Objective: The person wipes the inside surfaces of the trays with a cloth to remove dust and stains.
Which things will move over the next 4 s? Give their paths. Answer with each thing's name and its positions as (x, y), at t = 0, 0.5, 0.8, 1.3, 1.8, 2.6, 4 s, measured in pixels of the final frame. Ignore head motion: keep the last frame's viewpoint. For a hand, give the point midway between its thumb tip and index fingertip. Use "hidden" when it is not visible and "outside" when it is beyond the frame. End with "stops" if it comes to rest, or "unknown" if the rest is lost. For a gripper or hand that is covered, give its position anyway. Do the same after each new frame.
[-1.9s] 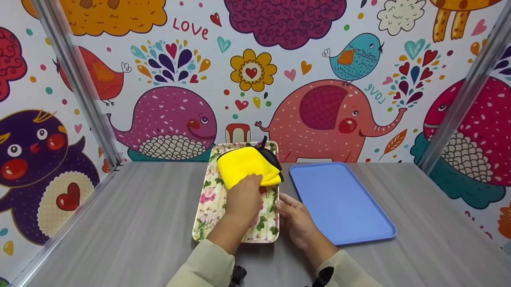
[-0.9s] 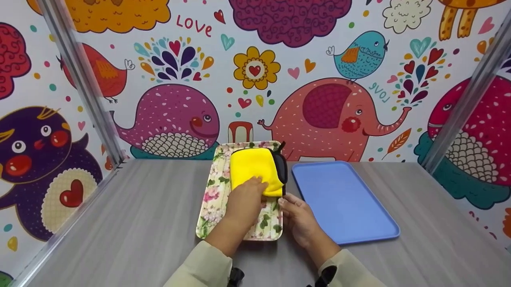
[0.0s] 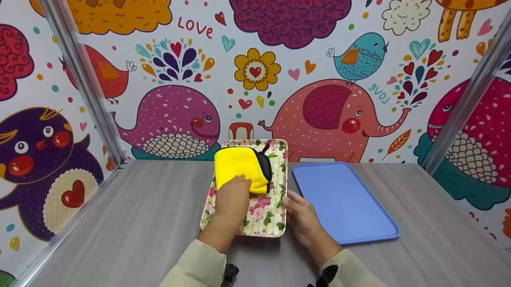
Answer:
yellow cloth with black trim: (242, 169) (235, 172) (240, 173) (251, 175) (259, 178) (249, 185) (240, 190)
left hand: (248, 191) (246, 196) (252, 197) (264, 197) (272, 200) (258, 207) (252, 212)

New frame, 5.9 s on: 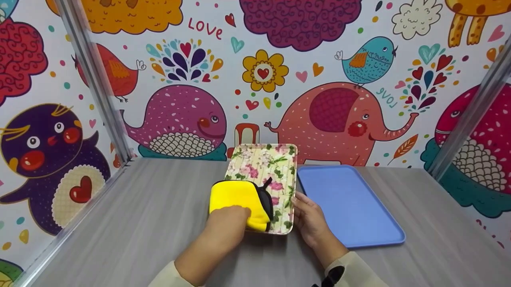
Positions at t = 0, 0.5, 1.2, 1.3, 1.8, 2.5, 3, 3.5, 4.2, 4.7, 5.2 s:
yellow cloth with black trim: hidden (241, 196) (249, 196) (249, 196) (252, 199) (255, 200) (256, 200) (258, 202) (258, 204) stops
floral patterned tray: (257, 188) (254, 192) (255, 197) (255, 198) (256, 202) stops
right hand: (290, 198) (286, 200) (284, 206) (284, 207) (286, 216) (288, 207) (323, 189) (362, 185) unknown

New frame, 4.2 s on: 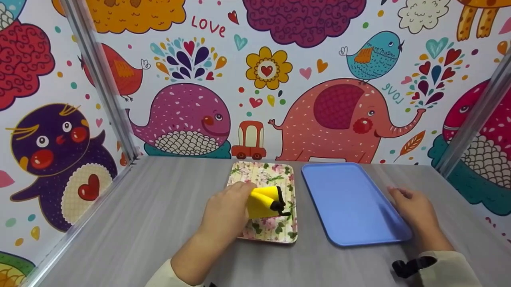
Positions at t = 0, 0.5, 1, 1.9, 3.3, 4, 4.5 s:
yellow cloth with black trim: (262, 202) (263, 203) (263, 204) (264, 204) (263, 204) (253, 183) (273, 166)
blue plastic tray: (354, 203) (354, 203) (354, 202) (354, 202) (342, 190) (331, 188) (326, 186)
left hand: (252, 200) (253, 201) (253, 202) (252, 201) (252, 199) (239, 170) (266, 164)

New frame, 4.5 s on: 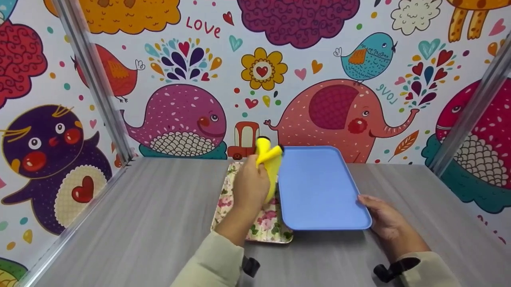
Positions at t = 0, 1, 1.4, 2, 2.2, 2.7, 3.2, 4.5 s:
yellow cloth with black trim: (268, 167) (282, 185) (282, 183) (282, 185) (288, 188) (300, 193) (308, 197) (284, 185)
blue plastic tray: (321, 187) (316, 183) (315, 179) (313, 176) (312, 176) (304, 177) (302, 177) (302, 181)
left hand: (261, 165) (295, 208) (295, 208) (299, 210) (304, 214) (317, 221) (324, 227) (291, 217)
right hand: (355, 201) (351, 198) (350, 197) (348, 195) (346, 195) (340, 196) stops

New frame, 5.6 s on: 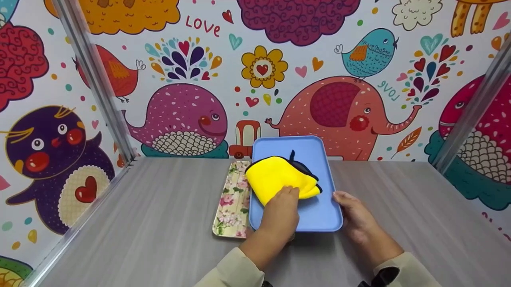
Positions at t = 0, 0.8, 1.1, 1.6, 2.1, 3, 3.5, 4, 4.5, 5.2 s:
yellow cloth with black trim: (280, 179) (299, 187) (295, 184) (282, 177) (269, 171) (271, 174) (284, 179) (293, 180) (285, 175) (266, 167)
blue plastic tray: (293, 183) (290, 184) (292, 185) (296, 189) (294, 190) (287, 196) stops
left hand: (297, 202) (312, 215) (302, 215) (290, 201) (278, 195) (285, 193) (297, 200) (307, 205) (291, 200) (271, 190)
right hand: (331, 196) (329, 201) (330, 199) (335, 202) (334, 202) (325, 206) stops

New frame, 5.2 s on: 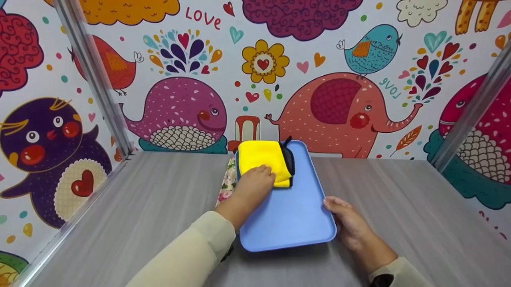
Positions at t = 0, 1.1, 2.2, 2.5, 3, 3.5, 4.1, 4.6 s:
yellow cloth with black trim: (265, 163) (253, 153) (279, 155) (284, 163) (271, 163) (258, 161) (266, 164) (277, 170)
left hand: (270, 186) (259, 173) (287, 172) (287, 183) (271, 185) (260, 181) (274, 186) (284, 192)

